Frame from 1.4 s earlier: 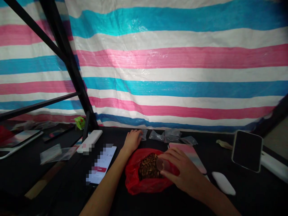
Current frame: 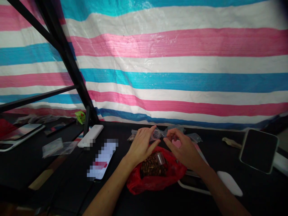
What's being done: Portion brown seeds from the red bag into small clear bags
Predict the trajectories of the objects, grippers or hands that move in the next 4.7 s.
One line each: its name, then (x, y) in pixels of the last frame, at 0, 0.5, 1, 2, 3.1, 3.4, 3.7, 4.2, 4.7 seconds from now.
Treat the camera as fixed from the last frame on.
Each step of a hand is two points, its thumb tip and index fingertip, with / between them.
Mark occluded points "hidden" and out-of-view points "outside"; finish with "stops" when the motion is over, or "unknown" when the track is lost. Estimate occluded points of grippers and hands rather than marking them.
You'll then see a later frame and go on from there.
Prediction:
small clear zip bag: (157, 135) (134, 141) (135, 172) (134, 162) (149, 151) (148, 151) (136, 138) (140, 180) (138, 143)
small clear scoop cup: (161, 158) (161, 155) (152, 161) (153, 159) (153, 149) (153, 149) (159, 147) (158, 164) (159, 155)
left hand: (159, 142)/(158, 127) (140, 145)/(131, 136) (135, 174)/(134, 167) (143, 158)/(138, 159) (159, 153)/(155, 150) (161, 155)/(157, 149) (146, 136)/(141, 138) (144, 179)/(137, 175) (142, 144)/(140, 143)
right hand: (166, 139)/(166, 139) (161, 158)/(160, 152) (160, 163)/(151, 160) (153, 162)/(148, 158) (161, 151)/(151, 146) (158, 152)/(151, 144) (161, 149)/(158, 144) (163, 168)/(159, 164) (162, 157)/(159, 153)

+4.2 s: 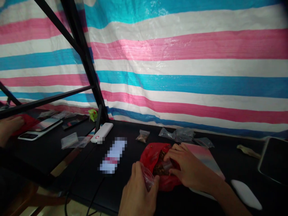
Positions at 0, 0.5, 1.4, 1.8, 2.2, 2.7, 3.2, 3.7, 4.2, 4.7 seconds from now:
small clear zip bag: (148, 178) (147, 143) (151, 160) (158, 166) (145, 179) (142, 165) (141, 153) (157, 147) (157, 150) (151, 147)
small clear scoop cup: (167, 164) (168, 155) (167, 156) (168, 157) (167, 165) (160, 163) (164, 156) (163, 144) (162, 147) (160, 162)
left hand: (153, 178)/(146, 173) (151, 144)/(148, 142) (146, 160)/(152, 160) (151, 166)/(160, 165) (150, 176)/(148, 177) (151, 163)/(144, 164) (150, 149)/(145, 151) (167, 151)/(161, 147) (167, 151)/(161, 147) (154, 136)/(154, 139)
right hand: (172, 169)/(167, 165) (171, 158)/(167, 154) (170, 160)/(167, 156) (171, 161)/(168, 158) (171, 170)/(166, 165) (162, 166)/(157, 162) (164, 158)/(157, 151) (170, 148)/(163, 139) (171, 154)/(160, 142) (163, 162)/(158, 150)

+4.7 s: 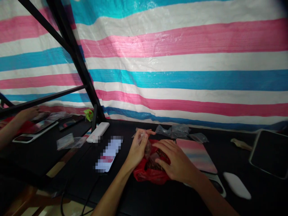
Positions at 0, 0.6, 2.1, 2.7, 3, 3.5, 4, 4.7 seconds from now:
small clear zip bag: (145, 144) (190, 133) (158, 147) (158, 150) (158, 149) (157, 150) (157, 149) (154, 147)
white digital kitchen scale: (198, 163) (198, 163) (198, 163) (198, 163) (197, 164) (193, 169) (196, 172) (196, 172)
left hand: (147, 133)/(149, 136) (161, 152)/(159, 140) (158, 141)/(161, 138) (158, 142)/(160, 139) (158, 143)/(159, 139) (158, 143)/(159, 140) (159, 144)/(159, 140) (155, 142)/(156, 135)
right hand: (158, 158)/(153, 146) (188, 138)/(188, 127) (217, 190)/(212, 181) (217, 182)/(210, 168) (209, 151)/(204, 143) (203, 146)/(198, 141) (197, 144)/(190, 139) (206, 149)/(199, 146)

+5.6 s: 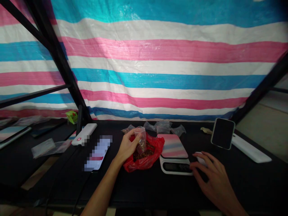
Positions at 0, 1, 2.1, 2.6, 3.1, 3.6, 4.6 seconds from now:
small clear zip bag: (141, 140) (150, 145) (174, 145) (174, 145) (174, 144) (138, 130) hidden
small clear scoop cup: (141, 151) (141, 151) (141, 151) (141, 151) (141, 151) hidden (139, 141)
left hand: (141, 133)/(143, 130) (152, 144)/(153, 137) (141, 135)/(143, 135) (135, 131)/(139, 134) (135, 132)/(139, 136) (138, 131)/(140, 127) unknown
right hand: (193, 168)/(191, 166) (166, 159)/(164, 147) (191, 137)/(192, 129) (188, 141)/(187, 133) (175, 145)/(174, 134) (142, 133)/(142, 131) (140, 143)/(139, 140)

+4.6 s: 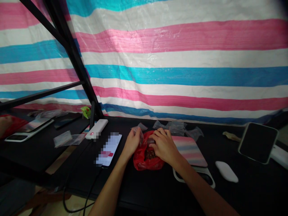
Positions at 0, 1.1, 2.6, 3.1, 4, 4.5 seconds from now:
small clear zip bag: hidden (149, 137) (143, 134) (141, 133) (140, 131) (147, 136)
small clear scoop cup: (151, 142) (153, 135) (154, 146) (151, 139) (155, 137) hidden
right hand: (151, 144)/(150, 140) (159, 135)/(150, 129) (155, 145)/(152, 140) (156, 141)/(152, 136) (155, 140)/(153, 132) (151, 139)/(151, 136)

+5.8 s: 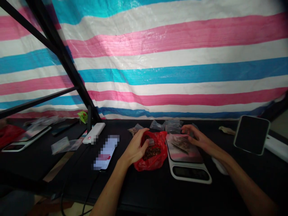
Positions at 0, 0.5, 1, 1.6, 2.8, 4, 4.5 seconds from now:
small clear zip bag: (180, 143) (181, 143) (182, 145) (180, 142) (186, 134) (182, 144) (183, 141)
left hand: (148, 140)/(149, 130) (147, 137)/(147, 129) (144, 134)/(146, 129) (141, 131)/(144, 128) (137, 130)/(140, 126) (140, 135)/(143, 131) (138, 131)/(141, 130)
right hand: (184, 137)/(181, 129) (179, 143)/(175, 135) (188, 132)/(184, 130) (178, 144)/(175, 133) (182, 137)/(178, 129) (190, 145)/(184, 128) (181, 144)/(176, 133)

